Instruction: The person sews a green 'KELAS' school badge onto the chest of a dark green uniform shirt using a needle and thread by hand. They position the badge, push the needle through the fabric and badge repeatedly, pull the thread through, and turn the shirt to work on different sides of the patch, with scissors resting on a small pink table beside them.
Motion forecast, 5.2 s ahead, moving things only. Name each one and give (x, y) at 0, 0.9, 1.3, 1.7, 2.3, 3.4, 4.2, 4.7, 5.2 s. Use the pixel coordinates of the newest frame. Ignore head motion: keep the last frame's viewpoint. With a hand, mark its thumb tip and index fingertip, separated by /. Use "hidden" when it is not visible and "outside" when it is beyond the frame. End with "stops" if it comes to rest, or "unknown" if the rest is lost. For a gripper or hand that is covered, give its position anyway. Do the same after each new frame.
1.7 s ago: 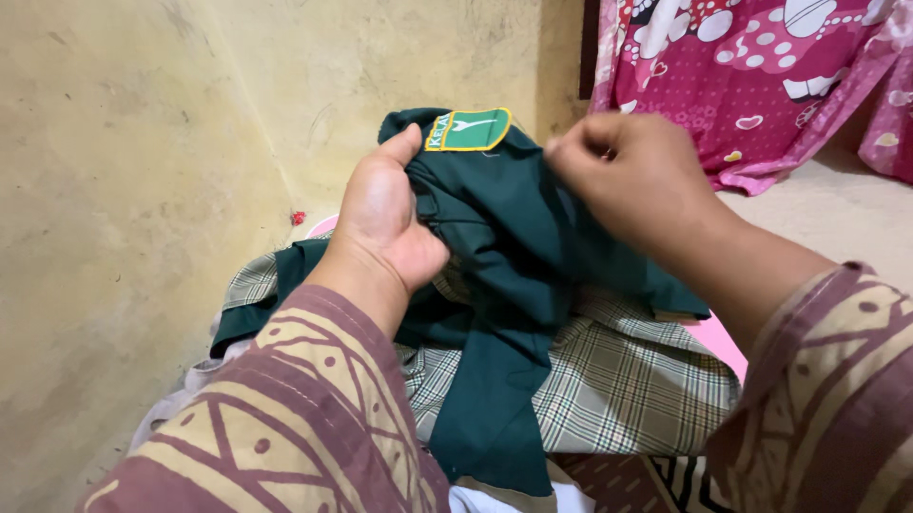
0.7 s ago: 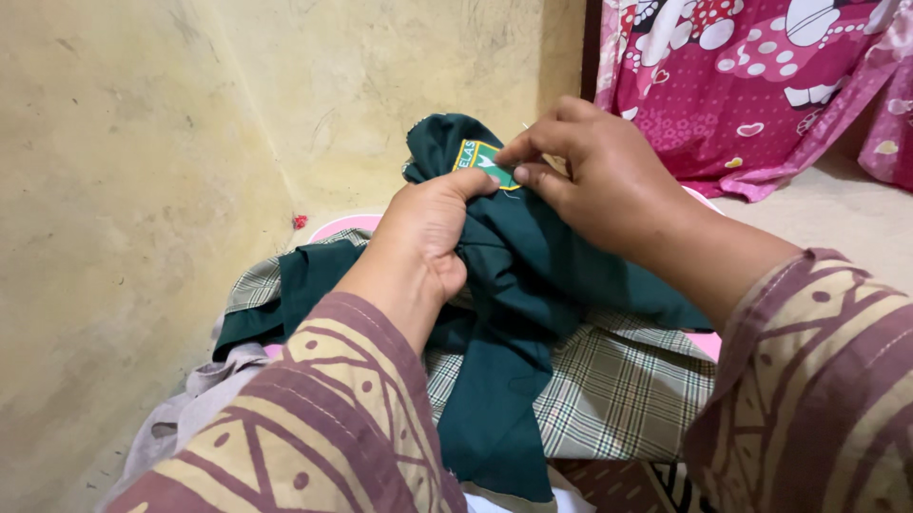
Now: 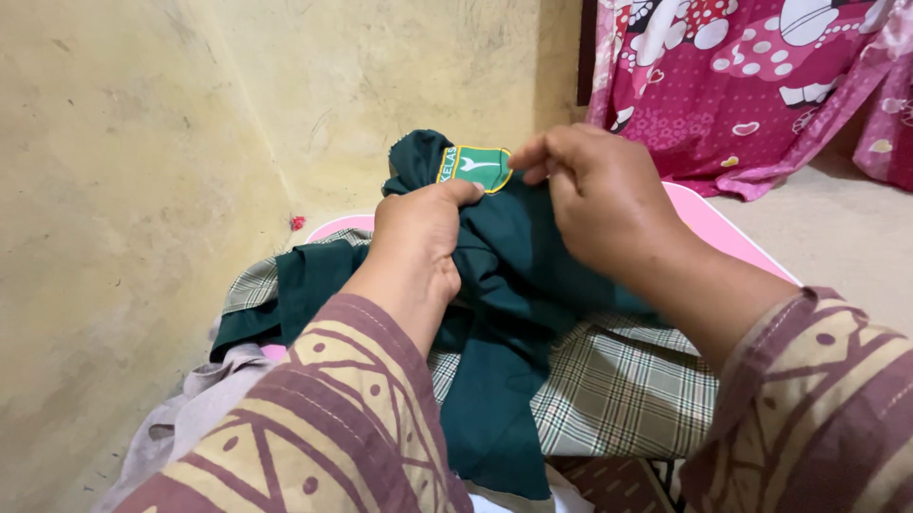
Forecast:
green KELAS badge with yellow border: (476, 168) (489, 165) (490, 165) (492, 165) (492, 165) (501, 172) (522, 182) (509, 192) (499, 198)
sewing needle with thread: (511, 168) (511, 193) (511, 193) (513, 193) (514, 195) (512, 209) (514, 211) hidden hidden
left hand: (479, 180)/(468, 182) (492, 180)/(478, 187) (491, 180)/(478, 189) (494, 181)/(480, 187) (495, 180)/(482, 185) (495, 200)/(467, 194) (510, 209)/(470, 211) (497, 221)/(460, 216) (506, 227)/(483, 200)
right hand: (551, 162)/(520, 156) (523, 199)/(528, 194) (524, 199)/(529, 193) (525, 199)/(529, 196) (524, 202)/(529, 198) (527, 218)/(530, 212) (525, 216)/(529, 221) (520, 228)/(525, 225) (533, 184)/(541, 182)

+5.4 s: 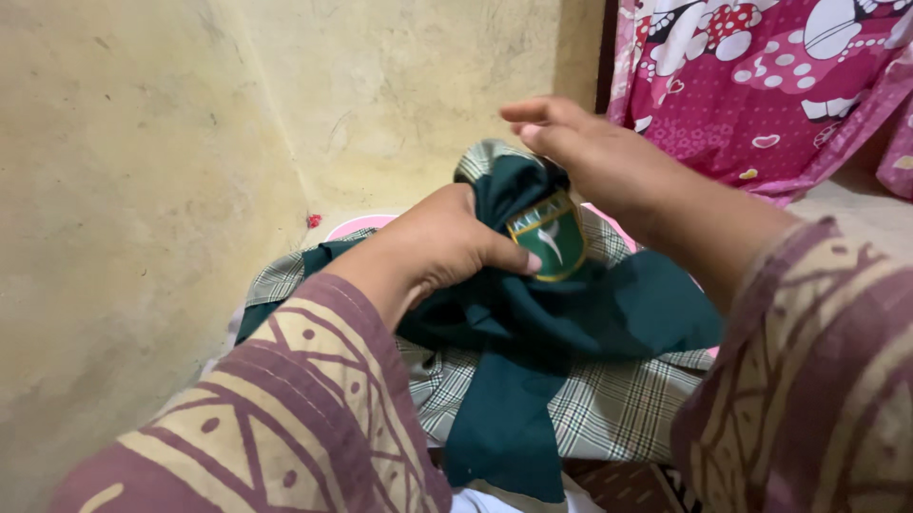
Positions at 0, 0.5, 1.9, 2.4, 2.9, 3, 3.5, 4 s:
dark green and plaid uniform shirt: (514, 325) (511, 341) (531, 335) stops
green KELAS badge with yellow border: (548, 238) (546, 286) hidden hidden hidden hidden hidden hidden
left hand: (532, 269)/(533, 232) (519, 300)/(520, 248) (534, 250)/(546, 229) (526, 234)/(547, 209) (511, 243)/(547, 202) (510, 234)/(548, 185) (510, 227)/(541, 194) (497, 223)/(518, 197)
right hand: (530, 134)/(503, 128) (510, 183)/(467, 190) (561, 206)/(563, 196) (539, 187)/(536, 205) (535, 184)/(529, 200) (537, 180)/(531, 198) (534, 194)/(527, 197) (538, 187)/(535, 197)

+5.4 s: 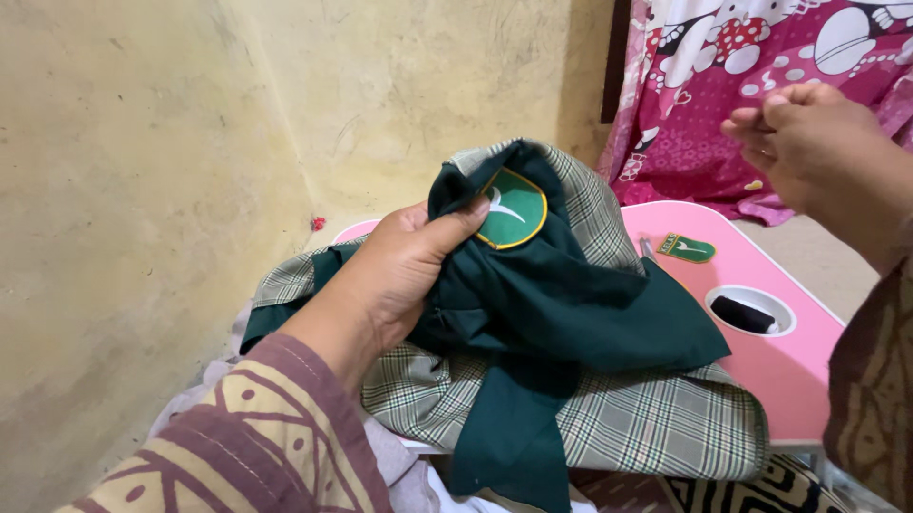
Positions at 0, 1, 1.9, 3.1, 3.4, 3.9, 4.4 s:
dark green and plaid uniform shirt: (521, 321) (524, 333) (521, 332) (524, 331) (526, 333) (529, 339) (531, 344)
left hand: (482, 205)/(501, 214) (533, 261)/(524, 227) (497, 230)/(498, 231) (516, 217)/(477, 177) (498, 221)/(469, 191) (510, 193)/(527, 207) (518, 237)/(529, 224)
right hand: (782, 95)/(780, 105) (563, 134)/(557, 141) (560, 209)/(566, 205) (570, 225)/(579, 218) (595, 212)/(606, 208) (550, 215)/(553, 215) (551, 202)/(559, 198)

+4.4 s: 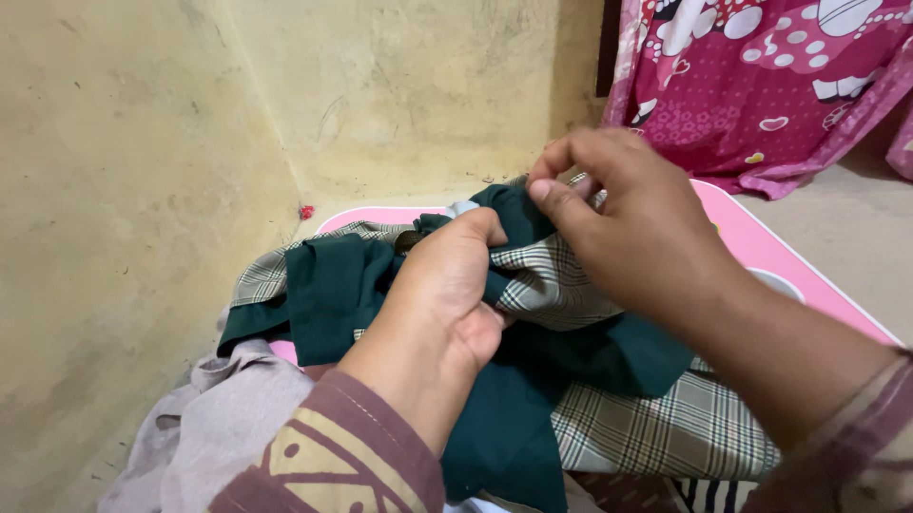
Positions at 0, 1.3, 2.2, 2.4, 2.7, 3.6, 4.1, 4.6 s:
dark green and plaid uniform shirt: (521, 339) (525, 328) (524, 319) (523, 321) (520, 320) (520, 318) (526, 325) (522, 326)
sewing needle with thread: hidden hidden hidden hidden hidden hidden (550, 146) (525, 171)
left hand: (505, 228)/(517, 213) (522, 171)/(540, 175) (508, 218)/(510, 219) (516, 225)/(518, 224) (517, 233)/(517, 233) (485, 171)/(497, 178) (505, 178)/(515, 187) (499, 171)/(518, 176)
right hand: (539, 191)/(547, 186) (589, 106)/(580, 114) (709, 116)/(658, 106) (562, 179)/(563, 176) (553, 200)/(558, 211) (597, 206)/(588, 234) (572, 156)/(559, 134) (546, 180)/(550, 168)

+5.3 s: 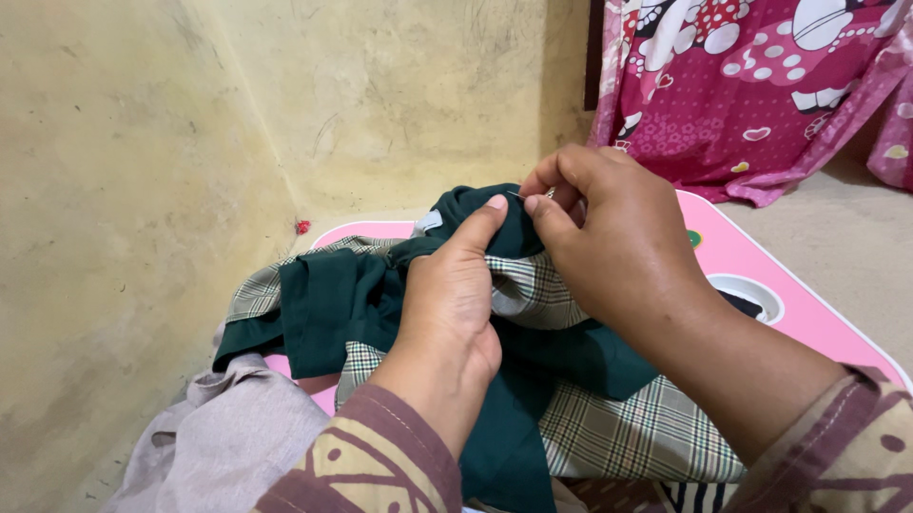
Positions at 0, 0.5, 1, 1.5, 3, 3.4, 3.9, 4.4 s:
dark green and plaid uniform shirt: (516, 342) (517, 339) (526, 342) (514, 350) (502, 321) (500, 326) (499, 335) (504, 333)
green KELAS badge with yellow border: hidden hidden hidden hidden (494, 218) (490, 232) (504, 231) (527, 223)
sewing needle with thread: (518, 197) (524, 203) hidden hidden hidden (495, 224) hidden hidden
left hand: (494, 199)/(510, 208) (505, 205)/(511, 215) (519, 212)/(514, 210) (477, 192)/(500, 211) (472, 207)/(479, 206) (473, 226)/(462, 224) (474, 223)/(471, 217) (509, 231)/(494, 212)
right hand: (535, 204)/(541, 193) (541, 211)/(542, 199) (541, 215)/(543, 208) (501, 272)/(529, 200) (528, 194)/(563, 155) (513, 265)/(521, 246) (510, 295)/(523, 288) (546, 237)/(551, 230)

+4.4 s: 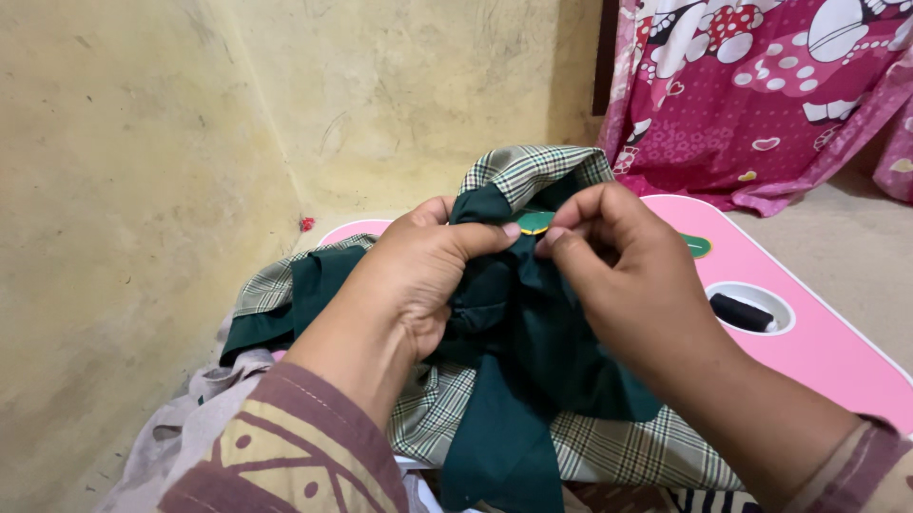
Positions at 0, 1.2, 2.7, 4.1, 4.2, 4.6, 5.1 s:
dark green and plaid uniform shirt: (506, 331) (509, 329) (508, 343) (520, 353) stops
green KELAS badge with yellow border: (532, 222) (531, 231) (569, 279) hidden hidden hidden hidden
left hand: (514, 229)/(499, 211) (523, 240)/(506, 219) (540, 292)/(541, 237) (512, 275)/(515, 258) (515, 273)/(518, 258) (516, 274)/(520, 266) (513, 269)/(515, 270)
right hand: (551, 236)/(556, 230) (543, 240)/(554, 228) (538, 160)/(546, 200) (540, 251)/(539, 245) (541, 250)/(541, 247) (558, 237)/(548, 243) (555, 233)/(544, 241)

